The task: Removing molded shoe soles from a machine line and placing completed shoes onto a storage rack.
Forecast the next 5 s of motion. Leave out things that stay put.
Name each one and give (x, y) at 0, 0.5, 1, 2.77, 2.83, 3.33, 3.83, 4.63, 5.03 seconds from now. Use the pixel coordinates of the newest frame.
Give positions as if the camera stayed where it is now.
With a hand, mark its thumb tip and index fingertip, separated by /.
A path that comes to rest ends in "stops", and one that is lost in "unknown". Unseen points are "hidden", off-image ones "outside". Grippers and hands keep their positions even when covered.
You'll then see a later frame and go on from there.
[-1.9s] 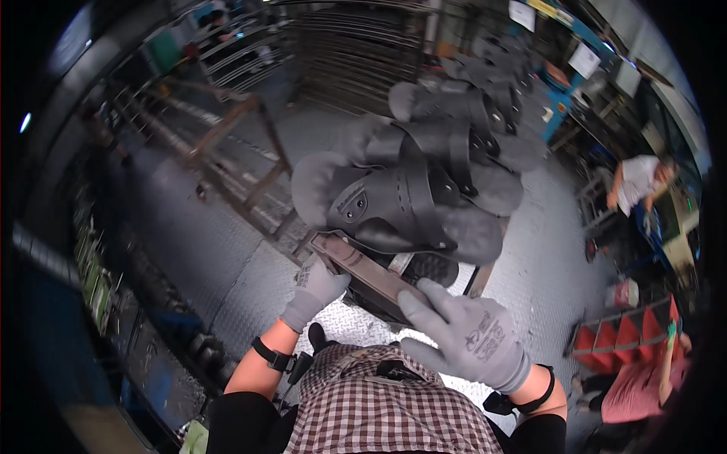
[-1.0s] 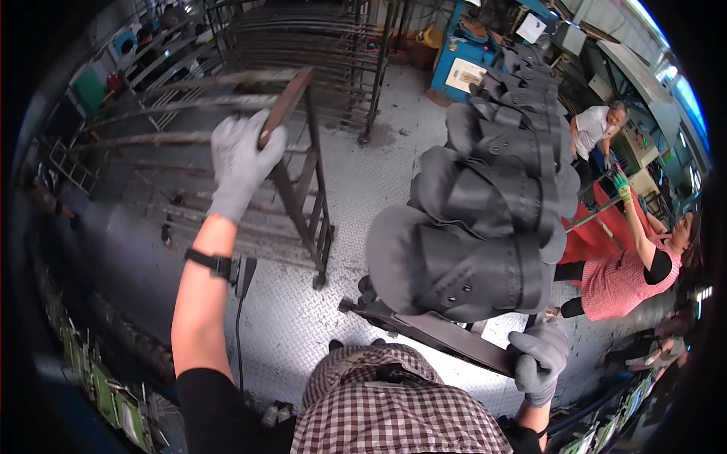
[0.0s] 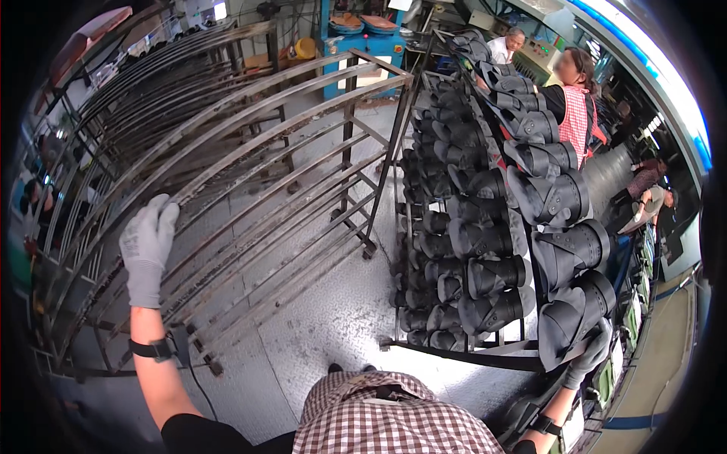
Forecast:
wheeled metal rack loaded with black sandals: (488, 210) (484, 221) (481, 209) (247, 322) (241, 330) (180, 363) (180, 403) (224, 334) (223, 326)
empty wheeled metal rack: (250, 193) (258, 164) (256, 141) (158, 132) stops
black sandal with heel strap: hidden hidden hidden hidden hidden (295, 450) (295, 450) (295, 450) (299, 385)
left hand: (174, 212)/(165, 198) (241, 113)/(222, 122) (238, 90)/(220, 84) (134, 342)/(133, 338) (127, 343)/(126, 338) (92, 354)/(91, 349) (101, 386)/(106, 366) (93, 370)/(91, 353) (96, 365)/(95, 350)
right hand: (603, 335)/(600, 320) (600, 348)/(597, 335) (604, 355)/(607, 340) (513, 266)/(516, 251) (506, 289)/(507, 267) (365, 379)/(385, 347) (357, 380)/(339, 359) (383, 341)/(430, 284) (332, 293)/(362, 262)

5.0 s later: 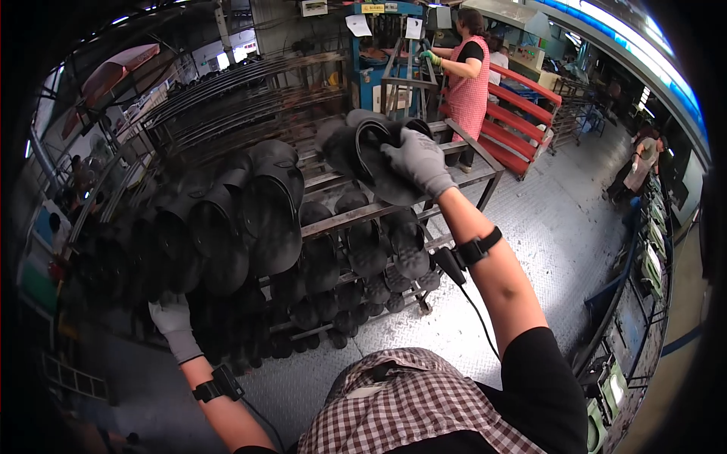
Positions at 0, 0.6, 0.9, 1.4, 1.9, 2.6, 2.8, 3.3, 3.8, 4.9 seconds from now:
wheeled metal rack loaded with black sandals: (290, 255) (279, 266) (290, 266) (300, 249) (292, 254) (284, 270) (283, 274) (281, 270) (288, 273) (263, 261)
pair of black sandals: (244, 221) (244, 221) (244, 221) (259, 203) stops
left hand: (150, 293)/(154, 279) (148, 297)/(150, 286) (161, 311)/(160, 298) (256, 203)/(243, 206) (259, 259)/(253, 239) (289, 348)/(288, 343) (266, 328)/(271, 326) (263, 295)/(265, 289) (266, 294)/(267, 290) (342, 446)/(352, 437)
right hand: (385, 147)/(399, 138) (492, 133)/(493, 128) (493, 151)/(492, 149) (491, 156)/(489, 155) (498, 161)/(494, 157) (510, 162)/(513, 151) (510, 158)/(513, 151) (510, 156)/(511, 150) (511, 156)/(513, 148) (451, 278)/(451, 269)

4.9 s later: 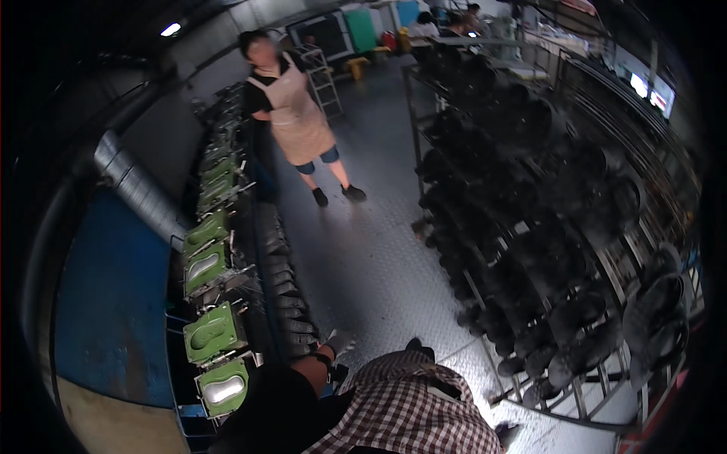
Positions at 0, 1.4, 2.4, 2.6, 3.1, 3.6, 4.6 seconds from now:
left hand: (353, 334)/(363, 343) (388, 278)/(388, 284) (368, 298)/(369, 303) (360, 301)/(361, 304) (355, 296)/(356, 299) (357, 289)/(359, 294) (361, 275)/(366, 284)
right hand: (535, 415)/(544, 412) (461, 372)/(456, 374) (476, 330)/(470, 328) (473, 333)/(468, 331) (467, 343)/(464, 341) (461, 350)/(461, 347) (495, 411)/(487, 408)

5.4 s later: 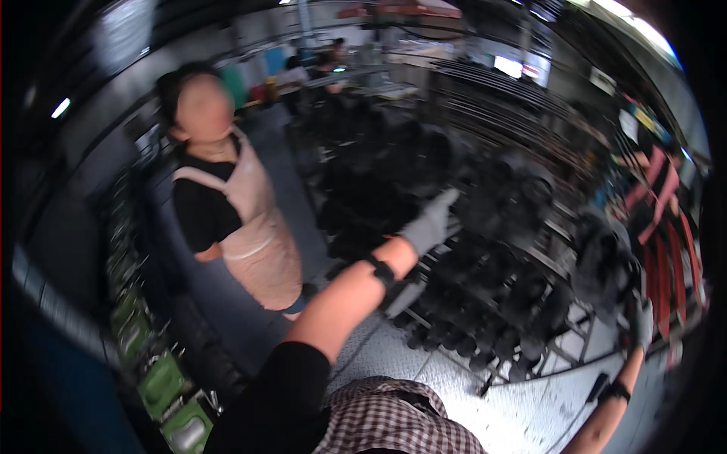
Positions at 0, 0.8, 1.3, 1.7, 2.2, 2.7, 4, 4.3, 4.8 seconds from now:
wheeled metal rack loaded with black sandals: (454, 233) (441, 239) (470, 246) (473, 245) (466, 251) (565, 310) stops
left hand: (454, 191)/(458, 198) (455, 195)/(458, 192) (439, 185)/(451, 177) (440, 184)/(455, 180) (417, 171)/(431, 170) (516, 381)/(517, 377) (606, 368)/(601, 369) (583, 371)/(579, 376) (621, 335)/(617, 337)
right hand: (635, 295)/(644, 296) (639, 303)/(644, 301) (637, 300)/(640, 302) (637, 303)/(639, 306) (638, 291)/(638, 292) (618, 359)/(614, 352) (613, 444)/(609, 445) (663, 361)/(662, 358) (695, 294)/(696, 289)

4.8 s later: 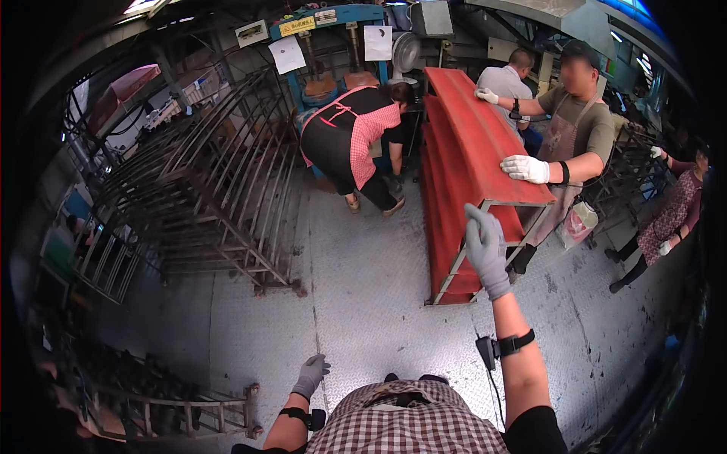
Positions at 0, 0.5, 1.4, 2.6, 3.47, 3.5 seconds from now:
left hand: (321, 360)/(325, 359) (324, 409)/(326, 407) (335, 416)/(330, 413) (330, 415)/(329, 408) (341, 415)/(339, 414) (341, 415)/(339, 415)
right hand: (472, 221)/(469, 208) (442, 201)/(439, 194) (439, 181)/(432, 178) (468, 154)/(453, 151) stops

